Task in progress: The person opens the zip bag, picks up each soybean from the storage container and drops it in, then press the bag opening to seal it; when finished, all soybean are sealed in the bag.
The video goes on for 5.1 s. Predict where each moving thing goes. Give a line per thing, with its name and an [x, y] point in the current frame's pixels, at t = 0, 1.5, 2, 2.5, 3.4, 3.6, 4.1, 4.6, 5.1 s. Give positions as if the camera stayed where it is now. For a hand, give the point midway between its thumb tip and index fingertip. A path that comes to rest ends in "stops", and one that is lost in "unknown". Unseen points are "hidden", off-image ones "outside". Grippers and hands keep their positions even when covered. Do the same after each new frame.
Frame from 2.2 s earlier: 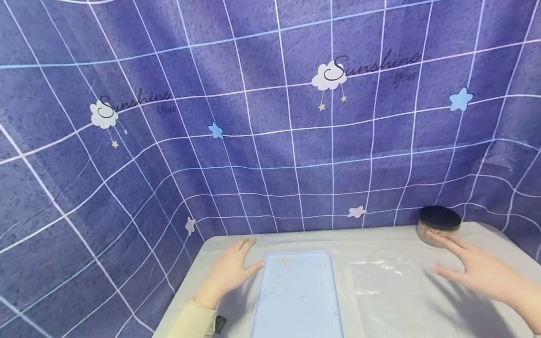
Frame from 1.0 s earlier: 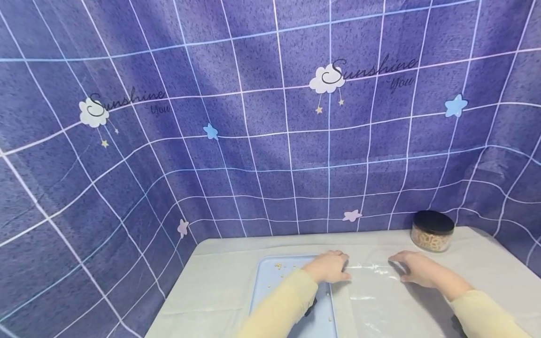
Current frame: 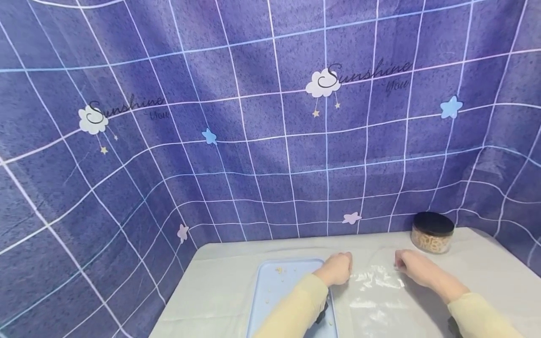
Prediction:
clear plastic zip bag: [380, 299] [380, 318] [383, 318] [382, 318] [383, 318] [383, 318] [382, 317] [382, 313] [378, 312]
left hand: [344, 268] [347, 276] [354, 283] [370, 280] [365, 283] [363, 283] [359, 280] [348, 269] [335, 263]
right hand: [393, 268] [372, 270] [376, 276] [370, 279] [369, 284] [369, 285] [372, 287] [375, 293] [383, 301]

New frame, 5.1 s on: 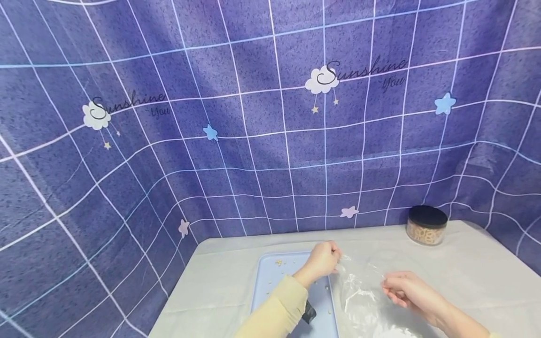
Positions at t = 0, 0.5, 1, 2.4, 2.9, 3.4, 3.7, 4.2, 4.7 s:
clear plastic zip bag: [375, 300] [374, 303] [374, 304] [376, 303] [381, 307] stops
soybean: hidden hidden hidden hidden [271, 278] [290, 267] [332, 257] [361, 270] hidden
left hand: [333, 255] [333, 253] [339, 255] [270, 258] [265, 279] [284, 269] [324, 260] [354, 271] [335, 252]
right hand: [380, 290] [385, 293] [370, 262] [366, 261] [369, 266] [368, 268] stops

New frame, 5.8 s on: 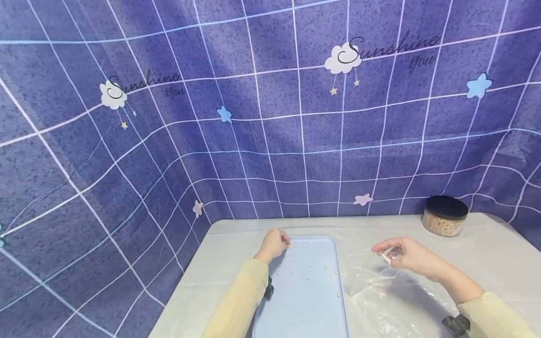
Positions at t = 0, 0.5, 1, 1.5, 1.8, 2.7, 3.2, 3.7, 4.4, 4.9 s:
soybean: [288, 245] [303, 240] [367, 257] hidden hidden hidden hidden hidden hidden hidden
soybean: hidden hidden hidden hidden [290, 247] [292, 245] [345, 242] [367, 256] hidden hidden
left hand: [281, 244] [298, 240] [361, 256] [334, 236] [289, 234] [288, 240] [339, 241] [360, 257] [300, 235] [286, 246]

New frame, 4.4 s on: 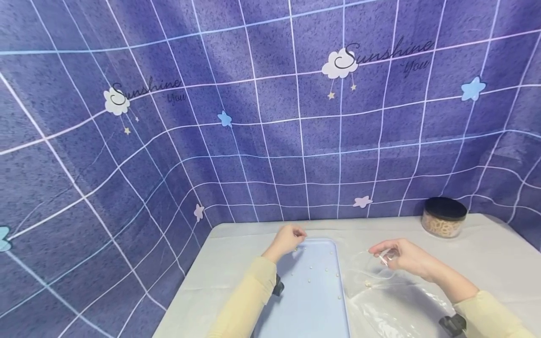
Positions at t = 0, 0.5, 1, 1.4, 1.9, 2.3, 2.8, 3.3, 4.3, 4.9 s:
soybean: [292, 249] [292, 248] [303, 244] [357, 253] hidden hidden hidden hidden hidden hidden
soybean: hidden hidden hidden [293, 250] [293, 250] [293, 250] [294, 250] [313, 239] hidden hidden
left hand: [300, 237] [287, 248] [298, 245] [350, 252] [352, 246] [296, 238] [288, 249] [308, 241] [355, 248] [294, 239]

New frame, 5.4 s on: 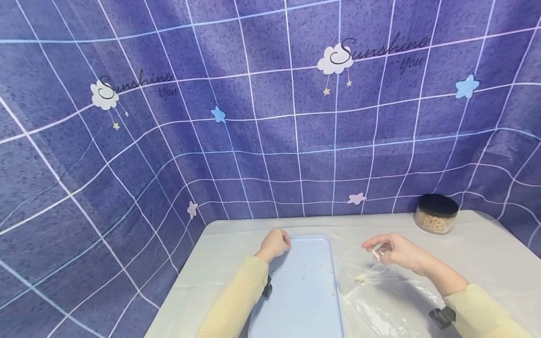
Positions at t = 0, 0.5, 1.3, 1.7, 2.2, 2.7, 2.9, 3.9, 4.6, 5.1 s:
soybean: [288, 248] [301, 241] [361, 259] hidden hidden hidden hidden hidden hidden hidden
soybean: hidden hidden [298, 246] [298, 246] [297, 246] [297, 246] [319, 241] hidden hidden hidden
left hand: [284, 246] [295, 242] [354, 259] [315, 228] [288, 244] [291, 245] [313, 241] [331, 237] [286, 253] [285, 253]

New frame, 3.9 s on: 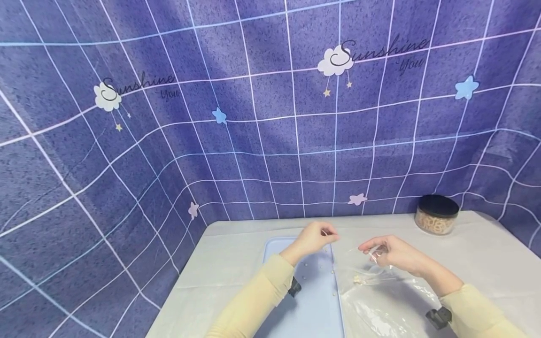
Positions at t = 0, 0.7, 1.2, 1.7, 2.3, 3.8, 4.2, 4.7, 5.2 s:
soybean: hidden [291, 254] [291, 253] [324, 248] [365, 258] hidden hidden hidden hidden
soybean: hidden hidden hidden hidden hidden [301, 250] [314, 248] [356, 254] hidden
left hand: [332, 238] [286, 253] [286, 253] [318, 248] [358, 259] [295, 247] [308, 245] [349, 255] [340, 233]

